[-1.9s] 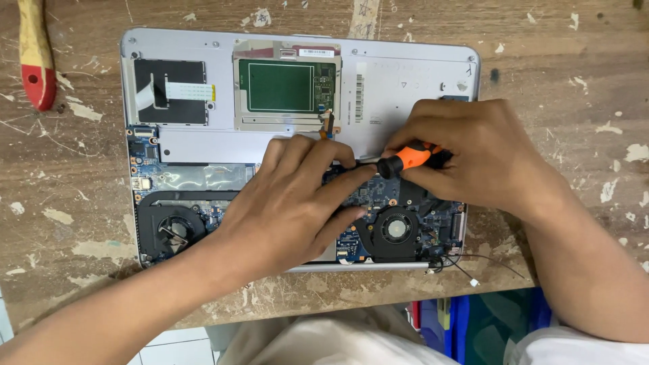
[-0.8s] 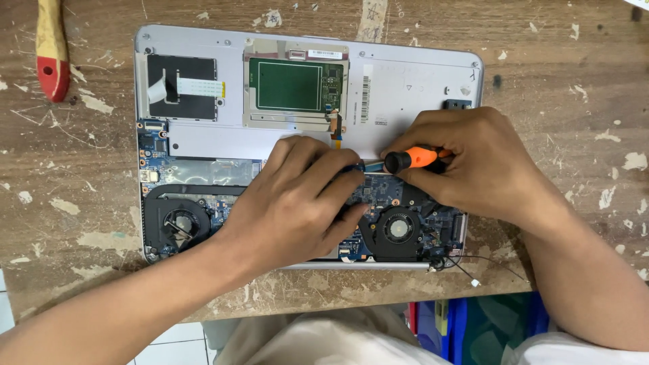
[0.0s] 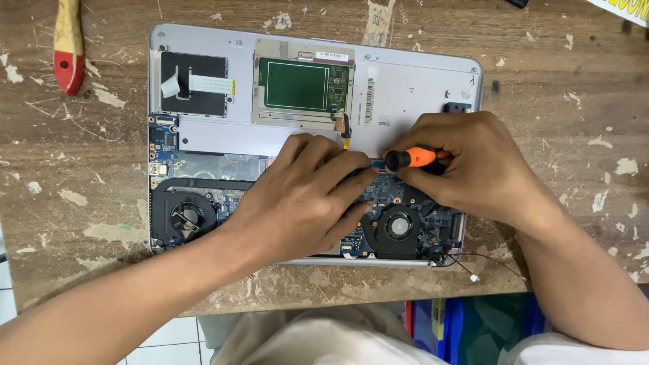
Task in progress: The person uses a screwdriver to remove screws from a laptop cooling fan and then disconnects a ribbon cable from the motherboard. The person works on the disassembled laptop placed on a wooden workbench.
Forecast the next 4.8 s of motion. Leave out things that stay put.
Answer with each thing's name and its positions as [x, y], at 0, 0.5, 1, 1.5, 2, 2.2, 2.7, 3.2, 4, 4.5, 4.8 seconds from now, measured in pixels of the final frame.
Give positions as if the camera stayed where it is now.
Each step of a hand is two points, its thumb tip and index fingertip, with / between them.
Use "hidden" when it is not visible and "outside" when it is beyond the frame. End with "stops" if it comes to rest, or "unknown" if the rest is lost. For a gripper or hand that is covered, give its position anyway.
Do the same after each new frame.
orange and black screwdriver: [418, 157] [414, 154] [409, 163] [409, 167] [402, 166] [403, 167] [409, 169] [406, 177] [404, 186] [409, 185] [411, 184]
orange ribbon cable: [345, 136] [345, 136] [342, 121] [345, 124] [346, 124] [346, 125] [345, 121] [347, 117] [349, 120] [350, 121] [343, 120]
left hand: [370, 204]/[370, 172] [368, 199]/[366, 171] [366, 201]/[367, 171] [369, 202]/[368, 169] [365, 205]/[373, 169] [366, 210]/[376, 169] [365, 207]/[374, 164] [370, 211]/[372, 165] [366, 212]/[371, 172] [365, 208]/[364, 184] [364, 208]/[367, 179]
right hand: [397, 167]/[392, 157] [394, 165]/[398, 156] [417, 165]/[392, 161] [424, 164]/[391, 159] [415, 163]/[396, 160] [411, 165]/[395, 161] [415, 168]/[394, 162] [407, 178]/[406, 177] [424, 176]/[408, 180] stops

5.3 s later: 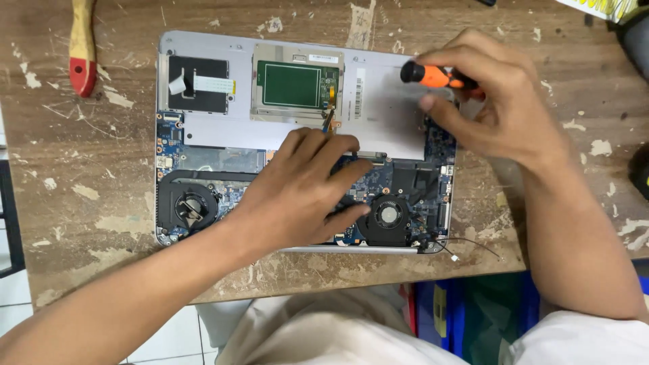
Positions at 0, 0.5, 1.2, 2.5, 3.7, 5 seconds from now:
orange and black screwdriver: [442, 78] [482, 29] stops
yellow toothbrush: hidden outside [418, 92] [418, 96] [415, 99] [410, 104]
orange ribbon cable: [333, 109] [319, 78] stops
left hand: [366, 209]/[363, 165] [362, 236]/[365, 161] [365, 179]/[337, 99] [364, 179]/[361, 99] [360, 179]/[361, 93] [363, 179]/[362, 94]
right hand: [421, 97]/[418, 66] outside [427, 97]/[410, 92] [436, 95]/[418, 99] [420, 106]/[405, 101] [412, 112]/[401, 105]

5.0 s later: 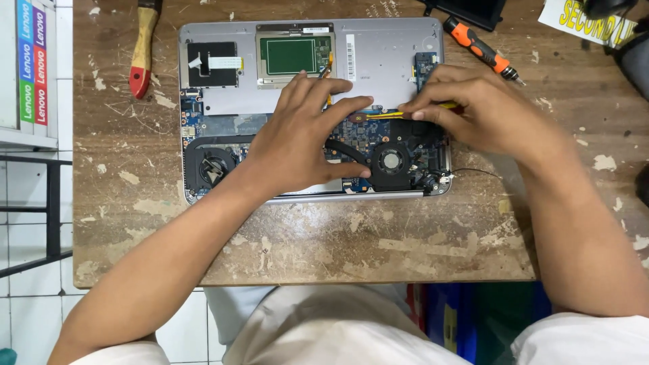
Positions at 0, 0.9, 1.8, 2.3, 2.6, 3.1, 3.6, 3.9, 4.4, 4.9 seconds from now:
yellow toothbrush: [414, 113] [414, 109] [424, 115] [424, 109] [425, 110] [416, 115] [430, 110] [428, 111] [418, 115] [429, 112]
left hand: [369, 178]/[370, 101] [368, 178]/[369, 102] [365, 178]/[366, 110] [366, 176]/[366, 109] [367, 176]/[365, 99] [367, 177]/[365, 98] [367, 176]/[364, 98] [364, 176]/[362, 101] [365, 177]/[363, 102] [363, 156]/[354, 76]
right hand: [415, 120]/[406, 114] [423, 115]/[409, 105] [420, 115]/[404, 108] [430, 107]/[414, 103] [430, 108]/[416, 102] [418, 114]/[403, 107] [435, 110]/[420, 102] [435, 113]/[421, 105] [421, 121]/[407, 112] [437, 115]/[422, 106]

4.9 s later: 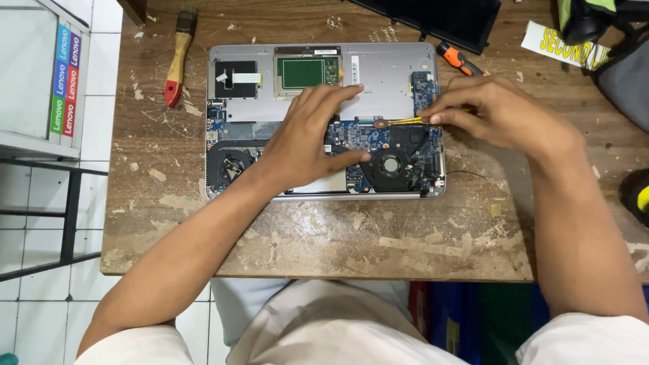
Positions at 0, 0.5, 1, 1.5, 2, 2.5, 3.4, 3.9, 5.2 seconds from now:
yellow toothbrush: [425, 120] [415, 122] [425, 118] [412, 121] [415, 119] [436, 96] [423, 65] [446, 79] [446, 79]
orange ribbon cable: [341, 79] [335, 104] [329, 105] [335, 103] [326, 107] [326, 107] [326, 107] [319, 132] [324, 132]
left hand: [367, 159]/[360, 88] [309, 117]/[329, 94] [300, 113]/[320, 97] [314, 111]/[333, 94] [317, 113]/[322, 107] [328, 123]/[325, 120] [346, 159]/[350, 152] [340, 157]/[346, 147] [339, 160]/[346, 157]
right hand: [434, 124]/[421, 117] [423, 125]/[415, 123] [439, 122]/[429, 119] [419, 125]/[410, 121] [428, 126]/[415, 116] [451, 96]/[447, 90] [427, 86]/[431, 66] [357, 127]/[355, 123] [357, 129]/[352, 138]

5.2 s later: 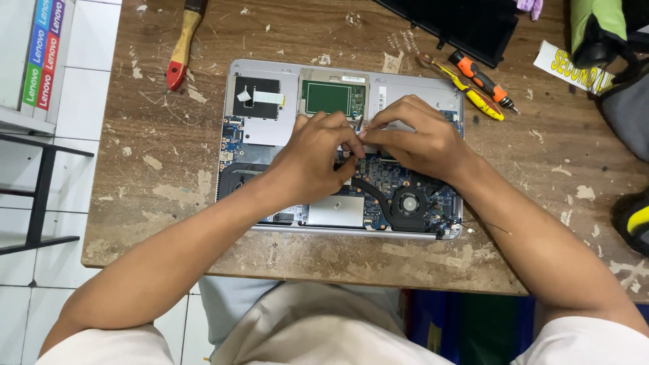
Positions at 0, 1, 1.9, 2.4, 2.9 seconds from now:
left hand: [348, 161]/[356, 158] [348, 147]/[362, 136] [348, 144]/[360, 139] [350, 142]/[359, 138] [351, 143]/[358, 143]
right hand: [371, 130]/[365, 140] [362, 140]/[359, 138] [365, 139]/[361, 126] [363, 145]/[359, 127] [359, 146]/[359, 129]

